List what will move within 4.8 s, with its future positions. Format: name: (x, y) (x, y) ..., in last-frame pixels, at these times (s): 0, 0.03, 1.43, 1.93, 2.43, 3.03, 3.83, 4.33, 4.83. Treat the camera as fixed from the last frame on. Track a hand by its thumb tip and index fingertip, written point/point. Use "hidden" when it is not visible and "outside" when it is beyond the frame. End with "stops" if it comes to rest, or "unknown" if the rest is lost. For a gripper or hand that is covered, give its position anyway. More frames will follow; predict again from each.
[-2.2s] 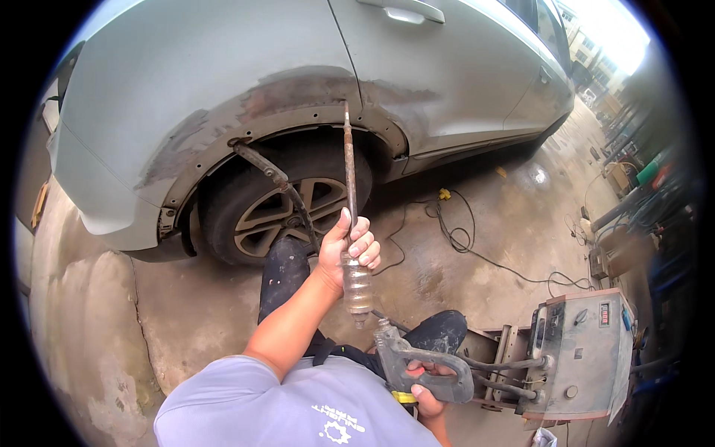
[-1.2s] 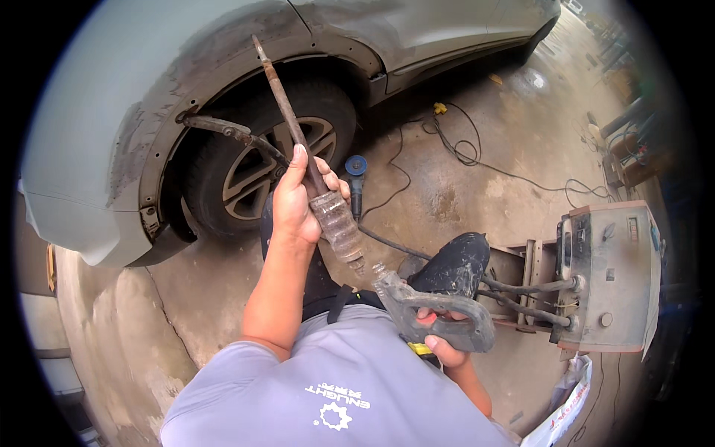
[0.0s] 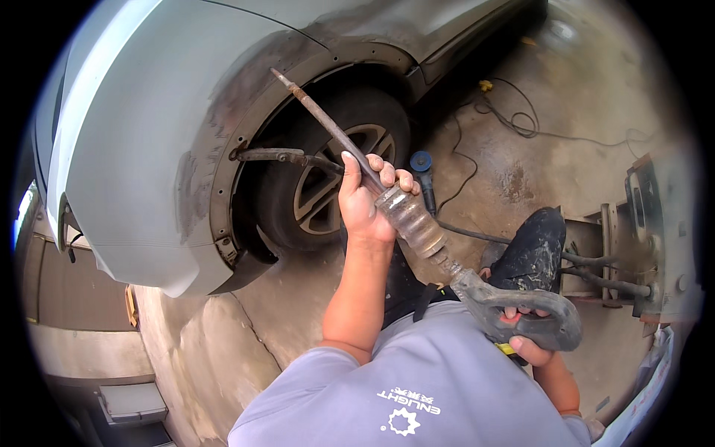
metal slide hammer with pointed tip: (365, 168) (367, 167) (348, 172) (367, 178) (361, 164) (362, 166) (361, 172) (355, 169) (351, 170)
gray welding gun with red trigger: (514, 308) (515, 310) (503, 302) (515, 310) (513, 317) (514, 323) (510, 308) stops
left hand: (342, 155)/(375, 168) (342, 155)/(375, 167) (330, 168)/(360, 190) (333, 151)/(367, 171) (338, 151)/(373, 171) (335, 149)/(369, 168) (337, 157)/(371, 178) (338, 162)/(366, 183) (329, 160)/(361, 180)
right hand: (514, 351)/(527, 306) (514, 353)/(528, 309) (503, 336)/(511, 301) (511, 339)/(510, 314) (513, 346)/(517, 307) (506, 353)/(507, 328) (503, 338)/(504, 312) stops

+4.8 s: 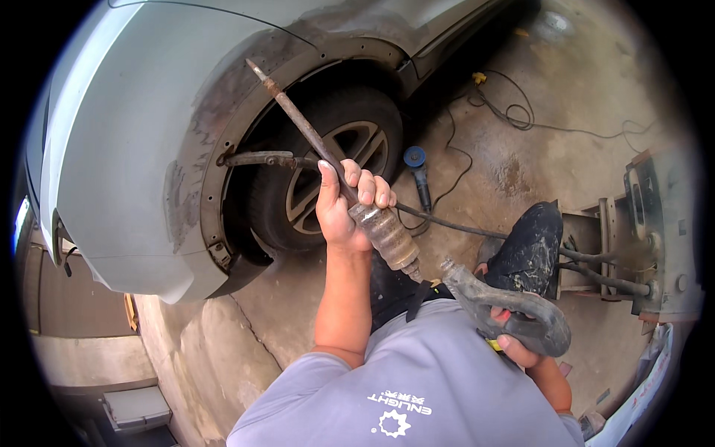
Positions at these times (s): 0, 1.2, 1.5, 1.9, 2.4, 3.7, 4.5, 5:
metal slide hammer with pointed tip: (338, 173) (350, 162) (351, 161) (346, 161) (351, 171) stops
left hand: (316, 164)/(349, 184) (325, 152)/(360, 171) (324, 148)/(360, 168) (310, 147)/(355, 156) (321, 156)/(357, 176) (332, 153)/(363, 171) (322, 142)/(365, 153) (331, 159)/(367, 177)

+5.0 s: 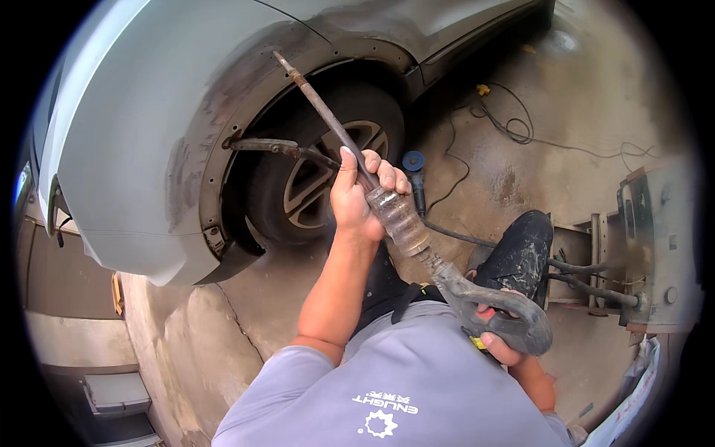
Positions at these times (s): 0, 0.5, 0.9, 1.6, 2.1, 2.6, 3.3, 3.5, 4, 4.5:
metal slide hammer with pointed tip: (359, 160) (349, 169) (350, 177) (357, 167) (353, 169) (346, 169) (345, 161) (346, 158) (352, 167) (358, 164)
left hand: (337, 149)/(370, 168) (336, 165)/(364, 185) (331, 165)/(359, 184) (337, 155)/(368, 174) (330, 155)/(361, 172) (334, 163)/(361, 187) (344, 157)/(368, 179) (344, 153)/(367, 176) (335, 153)/(361, 172) (342, 148)/(371, 168)
right hand: (484, 335)/(489, 304) (486, 337)/(491, 305) (486, 338)/(492, 305) (490, 348)/(493, 318) (492, 349)/(498, 311) (495, 336)/(508, 299) (496, 339)/(501, 302) (495, 341)/(500, 303) (494, 339)/(494, 306) (493, 334)/(498, 297)

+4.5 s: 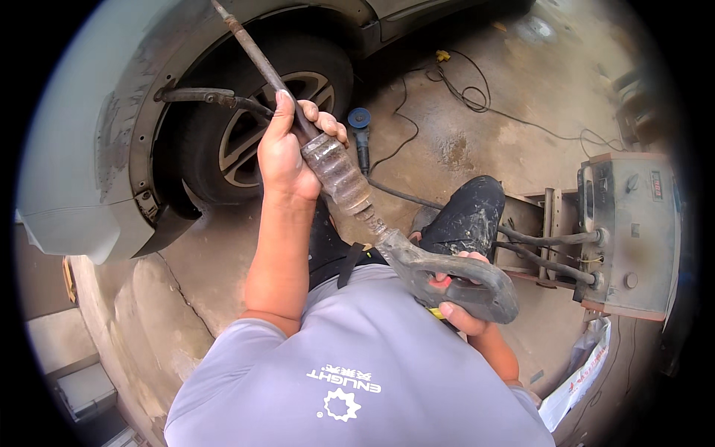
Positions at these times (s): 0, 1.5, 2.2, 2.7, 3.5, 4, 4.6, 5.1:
metal slide hammer with pointed tip: (295, 112) (291, 118) (280, 128) (282, 131) (291, 130) (291, 119) (289, 117) (288, 110)
left hand: (278, 95)/(309, 116) (275, 111)/(303, 114) (271, 123)/(297, 137) (267, 125)/(293, 140) (268, 113)/(296, 129) (272, 109)/(302, 124) (257, 101)/(300, 113) (273, 107)/(310, 128)
right hand: (445, 304)/(450, 265) (436, 303)/(439, 269) (435, 304)/(437, 270) (434, 302)/(432, 278) (437, 310)/(437, 287) (451, 313)/(455, 281) (451, 314)/(455, 274) (458, 310)/(471, 262)

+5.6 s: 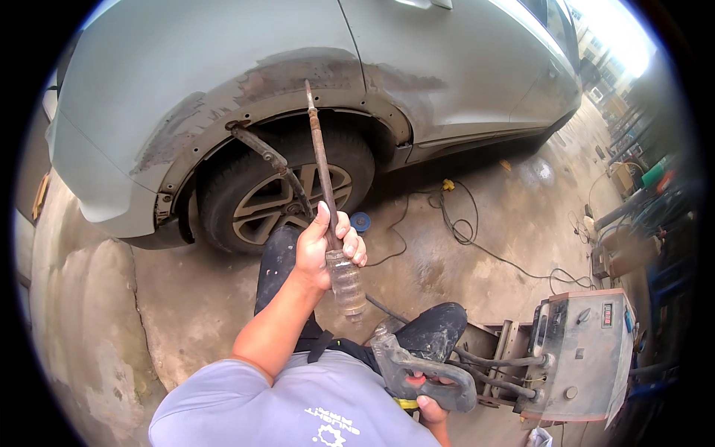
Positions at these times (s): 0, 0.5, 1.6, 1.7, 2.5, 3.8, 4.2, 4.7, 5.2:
metal slide hammer with pointed tip: (331, 207) (326, 220) (330, 219) (330, 218) (331, 208) (328, 218) (336, 223) (343, 215) (336, 196)
gray welding gun with red trigger: (421, 371) (415, 377) (410, 385) (411, 386) (414, 385) (408, 373) stops
left hand: (319, 201)/(338, 234) (311, 197)/(328, 230) (318, 200)/(333, 233) (318, 199)/(333, 233) (303, 181)/(337, 207) (321, 201)/(336, 229) (326, 197)/(341, 227) (331, 197)/(350, 226) (315, 170)/(350, 199)
right hand: (418, 402)/(437, 368) (410, 404)/(424, 365) (407, 409)/(411, 384) (407, 409)/(410, 385) (407, 408)/(418, 381) (400, 395)/(405, 376) (399, 396)/(403, 374) (408, 400)/(410, 380) (401, 398)/(411, 369)

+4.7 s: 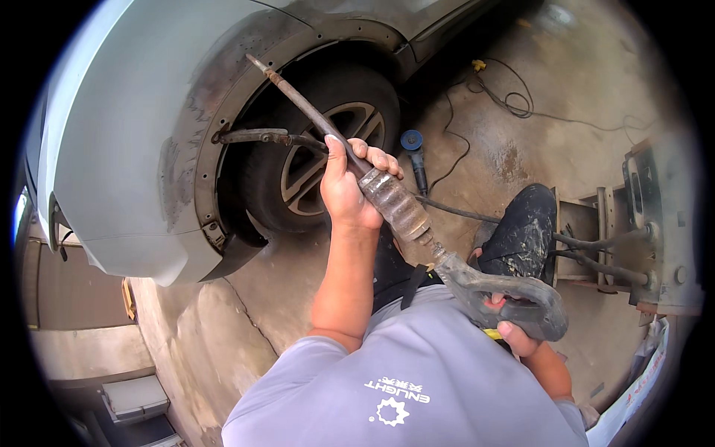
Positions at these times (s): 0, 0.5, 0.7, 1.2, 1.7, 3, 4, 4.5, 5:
metal slide hammer with pointed tip: (346, 148) (331, 135) (344, 152) (327, 152) (327, 162) (328, 157) (322, 162) (334, 165) (330, 152)
left hand: (326, 139)/(359, 155) (297, 125)/(345, 129) (324, 140)/(360, 157) (312, 149)/(343, 170) (308, 155)/(339, 175) (312, 155)/(346, 176) (305, 155)/(337, 172) (305, 149)/(339, 165) (305, 148)/(343, 160)
right hand: (500, 326)/(498, 300) (495, 324)/(498, 285) (497, 323)/(498, 287) (499, 324)/(499, 291) (493, 324)/(490, 300) (498, 323)/(504, 282) (492, 318)/(490, 295) (492, 323)/(489, 294) (494, 328)/(495, 300)

